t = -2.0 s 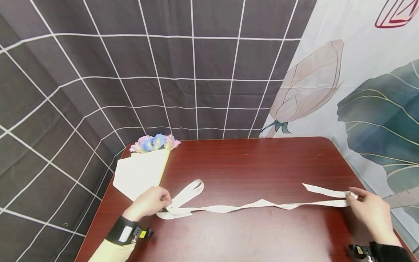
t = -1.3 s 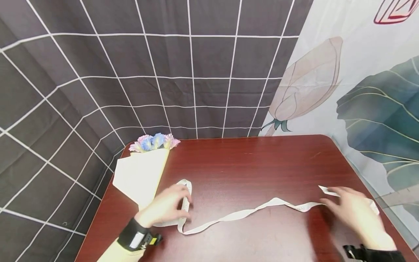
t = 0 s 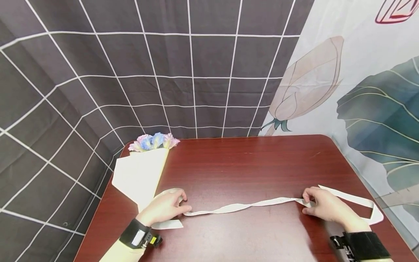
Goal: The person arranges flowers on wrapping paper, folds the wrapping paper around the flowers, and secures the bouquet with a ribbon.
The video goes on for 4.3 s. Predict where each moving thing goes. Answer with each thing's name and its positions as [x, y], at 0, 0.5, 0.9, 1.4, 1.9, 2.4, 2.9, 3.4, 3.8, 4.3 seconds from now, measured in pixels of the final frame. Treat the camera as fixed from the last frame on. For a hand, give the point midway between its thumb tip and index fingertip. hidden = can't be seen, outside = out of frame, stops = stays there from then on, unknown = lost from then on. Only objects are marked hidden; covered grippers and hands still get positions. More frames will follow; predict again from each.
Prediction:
left hand: [190, 207] [189, 215] [183, 206] [175, 204] [171, 209] [158, 189] [135, 198] [140, 198] [138, 201] [138, 201]
right hand: [308, 206] [290, 204] [300, 203] [308, 207] [309, 213] [305, 200] [295, 193] stops

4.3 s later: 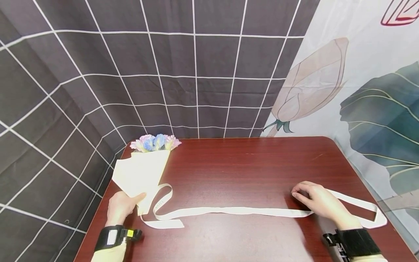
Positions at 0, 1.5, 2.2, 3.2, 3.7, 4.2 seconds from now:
flower bouquet wrapped in cream paper: [145, 169] [144, 169] [142, 166] [144, 162] [167, 161] [213, 162]
left hand: [140, 201] [138, 200] [139, 189] [148, 184] [174, 186] [215, 189]
right hand: [296, 196] [295, 197] [296, 198] [294, 198] [276, 199] [252, 185]

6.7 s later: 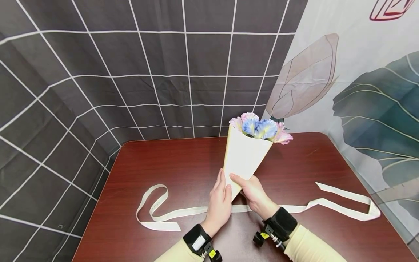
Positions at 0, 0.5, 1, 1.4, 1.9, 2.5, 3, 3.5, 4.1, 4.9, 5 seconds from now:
flower bouquet wrapped in cream paper: [247, 154] [246, 153] [245, 154] [243, 152] [243, 153] [240, 154] [235, 159] [227, 167] [228, 171] [235, 186] [235, 186]
left hand: [228, 178] [227, 178] [230, 181] [232, 182] [234, 184] [234, 185] [232, 185] [228, 176] [225, 175] [224, 184] [225, 184]
right hand: [233, 174] [232, 176] [233, 174] [233, 175] [234, 175] [240, 168] [237, 174] [232, 182] [232, 188] [240, 202] [241, 201]

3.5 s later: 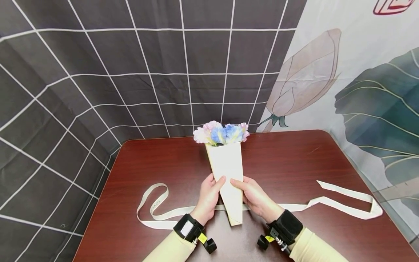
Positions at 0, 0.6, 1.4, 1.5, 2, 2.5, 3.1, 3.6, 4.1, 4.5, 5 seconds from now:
flower bouquet wrapped in cream paper: [227, 166] [228, 170] [235, 185] [235, 185] [237, 188] stops
left hand: [227, 175] [225, 174] [224, 183] [225, 183] [238, 193] [244, 201] [247, 203] unknown
right hand: [232, 181] [232, 186] [240, 201] [241, 200] [244, 200] [245, 200] [253, 198] [254, 201] [259, 203] [292, 207] [322, 209]

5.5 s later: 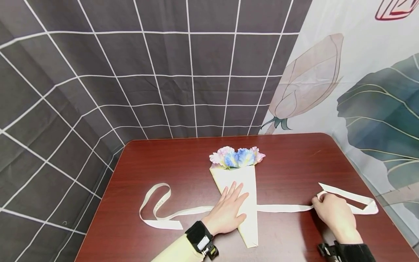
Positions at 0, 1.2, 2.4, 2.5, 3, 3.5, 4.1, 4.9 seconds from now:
right hand: [324, 206] [317, 208] [318, 159] [312, 156] [250, 183] [249, 187] [262, 174] [253, 176]

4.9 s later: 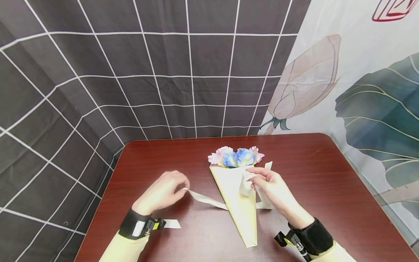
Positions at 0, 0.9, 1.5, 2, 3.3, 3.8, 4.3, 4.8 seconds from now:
long white ribbon: [261, 205] [228, 179] [225, 183] [231, 186] [230, 192] [235, 190] stops
left hand: [189, 191] [228, 178] [233, 187] [231, 182] [226, 196] [235, 189] stops
right hand: [252, 176] [226, 194] [234, 188] [232, 186] [240, 197] [239, 196] [240, 190] [238, 188]

